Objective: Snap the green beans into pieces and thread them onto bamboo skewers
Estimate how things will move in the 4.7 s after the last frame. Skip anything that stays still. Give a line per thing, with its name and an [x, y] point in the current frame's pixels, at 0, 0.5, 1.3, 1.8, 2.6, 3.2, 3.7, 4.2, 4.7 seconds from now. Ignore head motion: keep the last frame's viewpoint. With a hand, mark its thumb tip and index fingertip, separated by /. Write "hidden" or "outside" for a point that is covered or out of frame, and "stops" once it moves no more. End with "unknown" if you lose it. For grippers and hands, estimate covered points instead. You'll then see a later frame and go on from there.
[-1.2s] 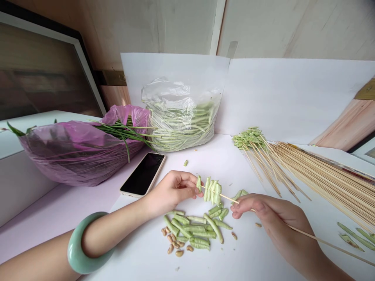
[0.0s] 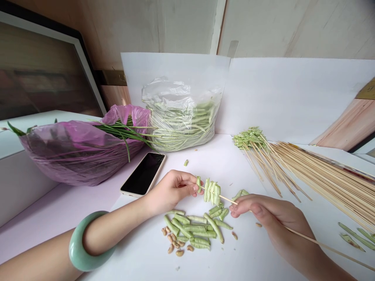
bamboo skewer loaded with bean pieces: [233, 202] [231, 204] [231, 208] [230, 206] [228, 203] [226, 204] [226, 210] [233, 195] [261, 179]
green bean piece: [199, 184] [199, 188] [200, 194] [200, 193] [198, 192] [200, 194] [203, 201] [200, 189] [226, 170]
left hand: [203, 190]/[203, 193] [204, 196]/[202, 199] [209, 202]/[202, 206] [209, 201]/[201, 204] [210, 203]/[200, 197] [211, 206]/[204, 200] [213, 213]/[206, 206] [209, 196]/[203, 193] [197, 198]/[197, 204]
right hand: [247, 202]/[235, 216] [243, 204]/[233, 220] [242, 202]/[232, 223] [244, 202]/[234, 218] [241, 197]/[234, 215] [240, 194]/[237, 218] [236, 198]/[233, 223] [246, 190]/[241, 199] [294, 179]/[281, 184]

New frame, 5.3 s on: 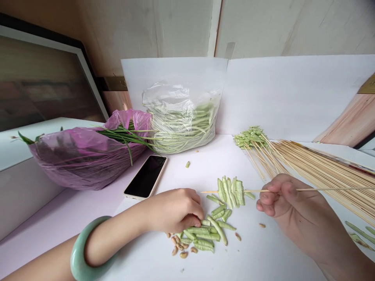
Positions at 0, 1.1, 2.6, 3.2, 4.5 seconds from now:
bamboo skewer loaded with bean pieces: [258, 190] [243, 190] [239, 196] [245, 189] [235, 174]
green bean piece: [221, 190] [211, 182] [207, 186] [212, 182] [192, 173]
short green bean piece: [195, 220] [195, 179] [195, 182] [199, 180] [189, 171]
left hand: [201, 225]/[200, 234] [202, 180]/[199, 178] [202, 190]/[193, 185] [203, 189]/[200, 182] [196, 175]/[192, 175]
right hand: [285, 182]/[273, 194] [261, 193]/[252, 195] [254, 196]/[246, 201] [264, 190]/[252, 191] [276, 164]/[273, 165]

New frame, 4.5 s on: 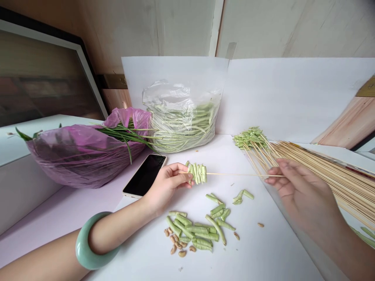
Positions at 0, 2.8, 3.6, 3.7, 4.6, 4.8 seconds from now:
bamboo skewer: hidden [329, 157] [254, 163] [251, 164] [239, 178] [237, 181]
green bean piece: hidden hidden [199, 230] [202, 232] [185, 170] [185, 170]
left hand: [195, 175]/[192, 175] [194, 182]/[194, 182] [207, 252]/[213, 236] [209, 241]/[214, 236] [187, 165]/[188, 169] [188, 166]/[189, 167]
right hand: [276, 164]/[273, 166] [339, 169]/[340, 172] [270, 172]/[284, 189] [268, 174]/[269, 185] unknown

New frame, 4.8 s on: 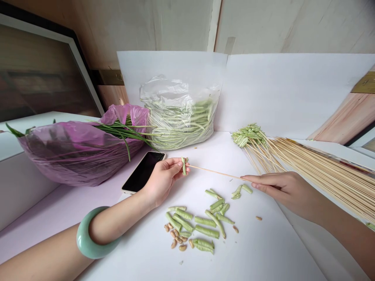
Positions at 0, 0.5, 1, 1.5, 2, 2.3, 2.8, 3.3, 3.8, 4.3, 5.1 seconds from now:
bamboo skewer: [236, 176] [235, 177] [235, 176] [234, 178] [234, 179] [234, 179] [232, 181] [232, 182] [227, 186] [227, 184] [235, 171]
green bean piece: [184, 166] [184, 165] [184, 165] [185, 165] [187, 167] [187, 168] [188, 170] [188, 173] [192, 178] [192, 176] [203, 161]
left hand: [187, 162]/[188, 163] [187, 163]/[188, 162] [189, 163]/[190, 164] [191, 164]/[188, 169] [194, 166]/[190, 171] [193, 167]/[192, 170] [194, 169]/[193, 172] [196, 173]/[193, 171] [200, 177]/[197, 178] [199, 176]/[196, 171] [202, 187]/[196, 179]
right hand: [254, 184]/[241, 179] [253, 183]/[240, 179] [254, 184]/[240, 179] [253, 185]/[240, 179] [254, 185]/[238, 180] [254, 185]/[238, 181] [251, 186]/[236, 182] [250, 186]/[235, 183] [246, 189]/[230, 185] [244, 189]/[228, 185] [257, 181]/[239, 175]

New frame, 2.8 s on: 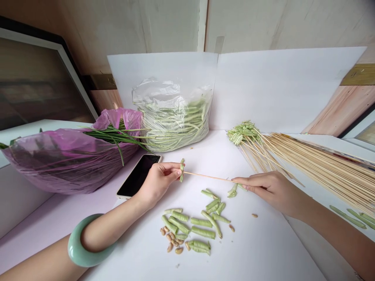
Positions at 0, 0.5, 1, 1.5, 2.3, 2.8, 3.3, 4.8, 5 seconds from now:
bamboo skewer: [227, 180] [227, 181] [222, 185] [222, 183] [229, 170] [231, 172] [228, 173] stops
green bean piece: [182, 172] [182, 175] [186, 179] [185, 177] [197, 161] [201, 167] [199, 168] [199, 170] [199, 171]
short green bean piece: hidden hidden hidden hidden hidden [176, 208] [176, 164] [176, 166] [177, 168]
left hand: [188, 170]/[187, 173] [189, 174]/[188, 173] [193, 178]/[191, 179] [192, 177]/[190, 172] [195, 188]/[190, 180] [189, 224]/[190, 218] [180, 162]/[177, 166] [182, 163]/[178, 167] [183, 164]/[179, 169]
right hand: [245, 184]/[231, 181] [244, 184]/[230, 182] [240, 187]/[225, 184] [239, 188]/[223, 184] [250, 179]/[233, 173] [249, 180]/[236, 174] [247, 180]/[234, 176] [246, 181]/[232, 178] [246, 181]/[231, 177]

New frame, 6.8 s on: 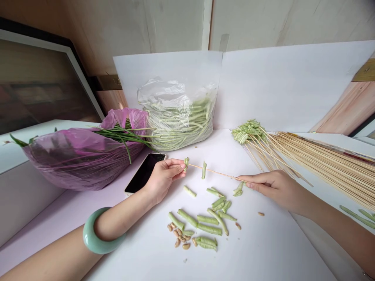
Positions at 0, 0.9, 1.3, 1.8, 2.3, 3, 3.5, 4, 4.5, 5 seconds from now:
green bean piece: [204, 170] [207, 171] [210, 176] [208, 172] [208, 176] [206, 177] [204, 175] [203, 171] stops
short green bean piece: [186, 165] [188, 164] [190, 169] [188, 166] [189, 172] [187, 172] [186, 171] [186, 166] stops
left hand: [188, 165]/[185, 165] [192, 168]/[188, 163] [195, 173]/[191, 167] [192, 168]/[189, 165] [193, 172]/[189, 170] [193, 172]/[189, 171] [193, 170]/[188, 170] [190, 163]/[188, 166] [186, 161]/[185, 163] [190, 165]/[188, 168]

